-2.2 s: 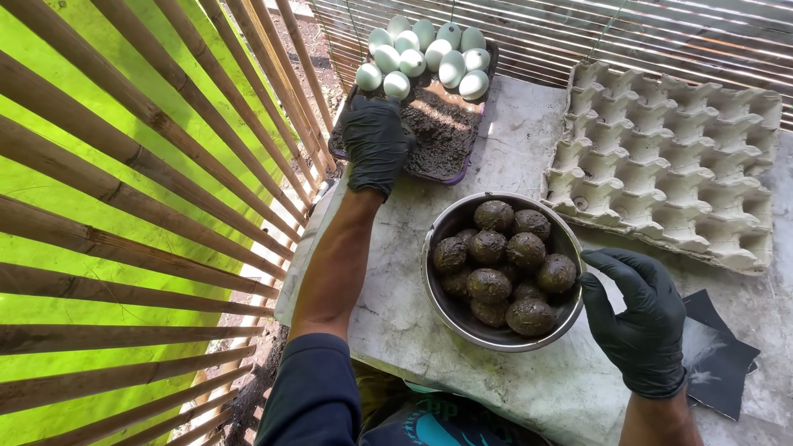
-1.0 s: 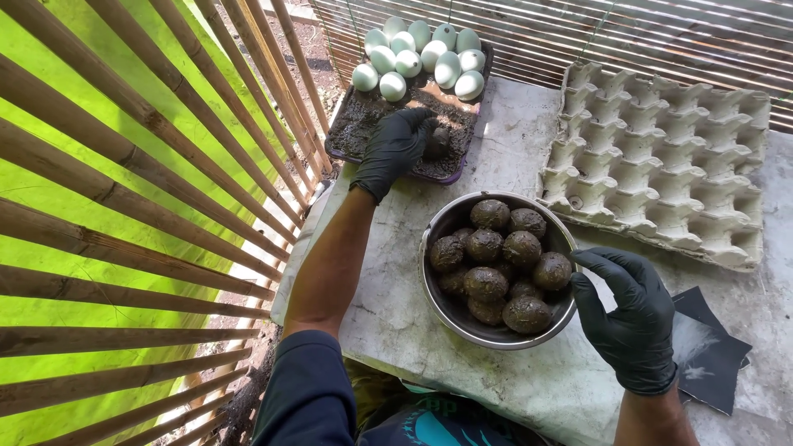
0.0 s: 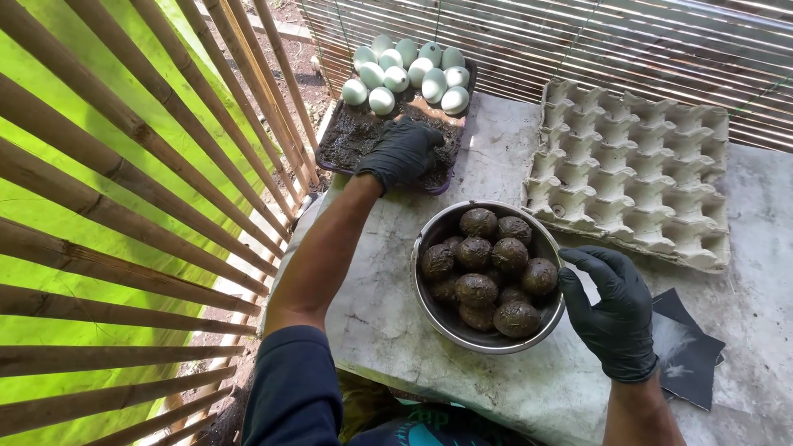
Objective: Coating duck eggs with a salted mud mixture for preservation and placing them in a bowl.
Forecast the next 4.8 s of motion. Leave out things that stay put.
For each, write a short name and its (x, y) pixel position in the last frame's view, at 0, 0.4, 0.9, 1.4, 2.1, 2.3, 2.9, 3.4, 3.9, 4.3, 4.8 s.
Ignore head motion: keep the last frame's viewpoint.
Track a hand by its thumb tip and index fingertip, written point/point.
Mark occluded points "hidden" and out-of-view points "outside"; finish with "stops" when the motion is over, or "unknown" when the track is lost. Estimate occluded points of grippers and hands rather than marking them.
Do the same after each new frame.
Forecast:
mud-coated duck egg: (436, 154) (395, 162) (419, 152) (424, 149) (435, 154) (436, 152) (424, 129) (426, 140) (428, 150) (420, 145) (409, 138)
left hand: (426, 151)/(446, 146) (387, 152)/(377, 155) (411, 128)/(418, 134) (413, 149)/(419, 149) (432, 167)/(430, 156) (433, 168)/(430, 154) (406, 123)/(418, 107) (409, 138)/(422, 134) (425, 168)/(417, 140) (417, 151)/(412, 128) (406, 127)/(410, 120)
right hand: (568, 268)/(566, 253) (566, 269)/(564, 254) (567, 271)/(563, 254) (567, 272)/(563, 255) (569, 271)/(565, 254) (569, 270)/(564, 254) (574, 272)/(574, 255) (634, 261)/(633, 254) (643, 260)/(641, 250) (637, 261)/(637, 252) (628, 259)/(628, 248)

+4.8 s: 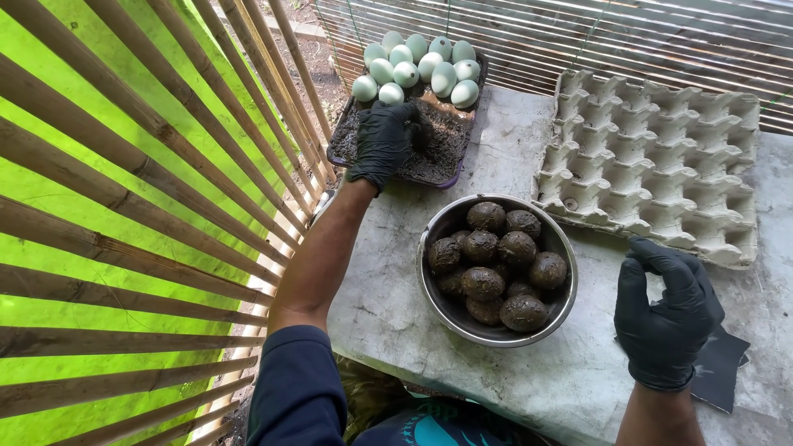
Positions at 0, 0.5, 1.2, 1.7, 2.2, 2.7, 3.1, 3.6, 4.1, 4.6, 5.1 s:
mud-coated duck egg: (418, 134) (432, 129) (435, 143) (431, 142) (428, 125) (453, 206) (458, 223) stops
left hand: (414, 123)/(419, 116) (437, 133)/(427, 130) (433, 162)/(431, 140) (435, 157)/(425, 143) (428, 142)/(430, 109) (458, 216)/(450, 204) (468, 214)/(438, 229) (460, 212)/(454, 211) (399, 94)/(385, 90) (402, 98)/(390, 99) (398, 103)/(392, 101)

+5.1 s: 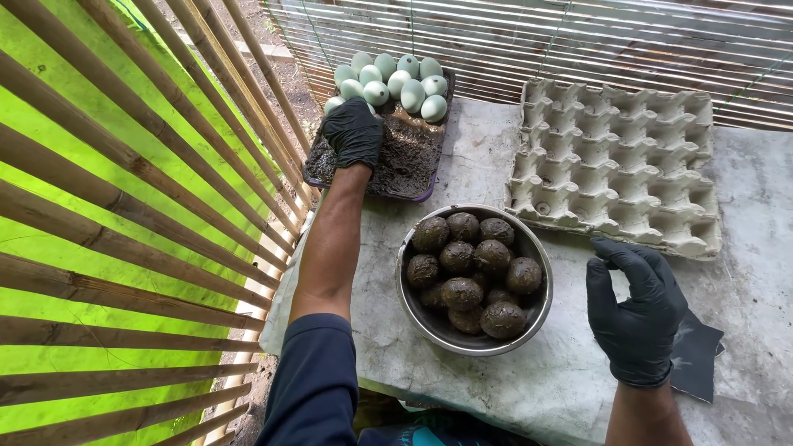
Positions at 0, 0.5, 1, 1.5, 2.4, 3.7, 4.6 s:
duck egg: (368, 110) (374, 119) (395, 147) (392, 139) (400, 130) (401, 164) (398, 169)
left hand: (372, 120)/(366, 119) (385, 123)/(369, 116) (406, 151)/(386, 147) (394, 134)/(388, 116) (389, 117)/(396, 114) (409, 166)/(406, 150) (406, 154)/(384, 166)
right hand: (600, 256)/(600, 244) (600, 257)/(600, 244) (593, 257)/(594, 245) (596, 256)/(596, 243) (597, 260)/(597, 245) (591, 259)/(590, 246) (584, 261)/(583, 249)

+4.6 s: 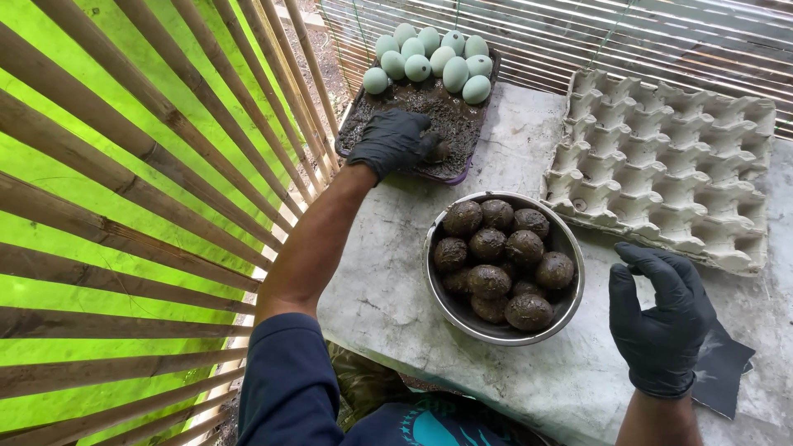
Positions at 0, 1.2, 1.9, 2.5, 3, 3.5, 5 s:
duck egg: (435, 149) (435, 110) (447, 145) (408, 141) (407, 142) (404, 133) (431, 114)
left hand: (445, 134)/(420, 145) (448, 106)/(441, 105) (465, 132)/(442, 148) (415, 143)/(411, 134) (410, 133)/(403, 136) (389, 138)/(406, 105) (412, 115)/(442, 99)

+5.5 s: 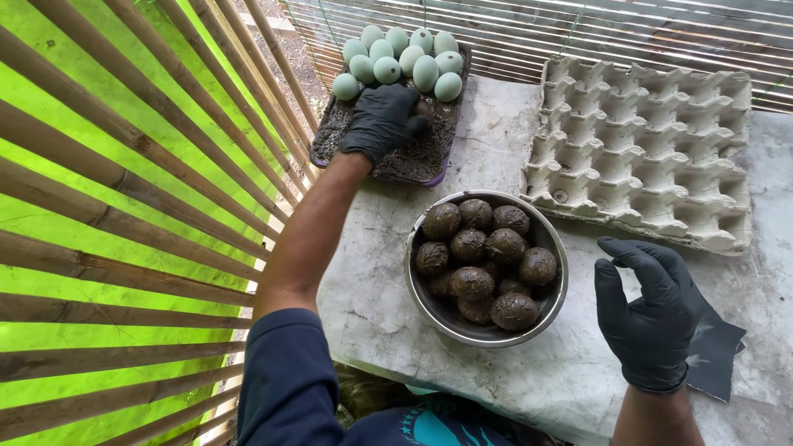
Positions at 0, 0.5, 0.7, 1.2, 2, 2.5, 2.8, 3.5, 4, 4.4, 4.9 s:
duck egg: (421, 113) (427, 110) (416, 110) (411, 130) (421, 128) (437, 119) (437, 122) (436, 130) (427, 146) (420, 150) (393, 132)
left hand: (429, 110)/(416, 114) (431, 122)/(421, 107) (426, 120)/(407, 78) (409, 153)/(404, 122) (408, 127)/(417, 132) (443, 111)/(445, 105) (445, 113)/(447, 110) (437, 121)/(428, 123) (436, 140)/(434, 141) (431, 161)/(424, 139) (392, 126)/(396, 114)

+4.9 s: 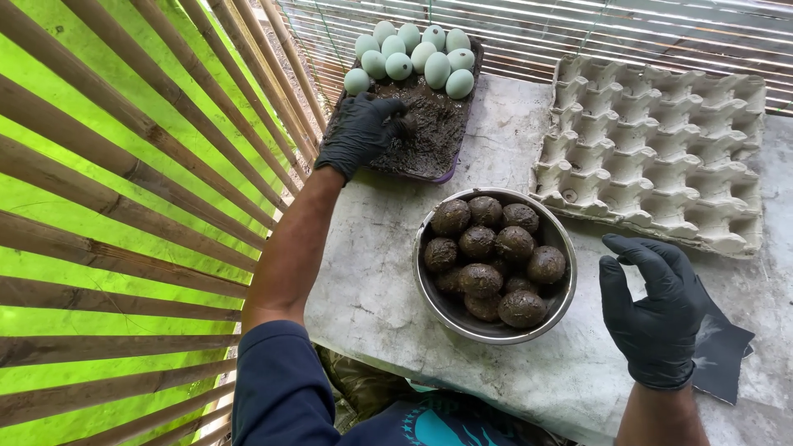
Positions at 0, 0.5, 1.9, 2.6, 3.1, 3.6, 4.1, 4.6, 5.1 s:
duck egg: (403, 128) (408, 137) (464, 283) (444, 288) stops
duck egg: (357, 82) (357, 82) (357, 82) (357, 82) (357, 82) (357, 79) (374, 106) (382, 113) (405, 123)
left hand: (402, 121)/(406, 109) (414, 152)/(408, 140) (460, 305)/(479, 269) (437, 300)/(462, 259) (349, 67)/(338, 45) (370, 90)/(361, 81) (380, 112)/(380, 98) (375, 112)/(375, 105) (407, 120)/(402, 122)

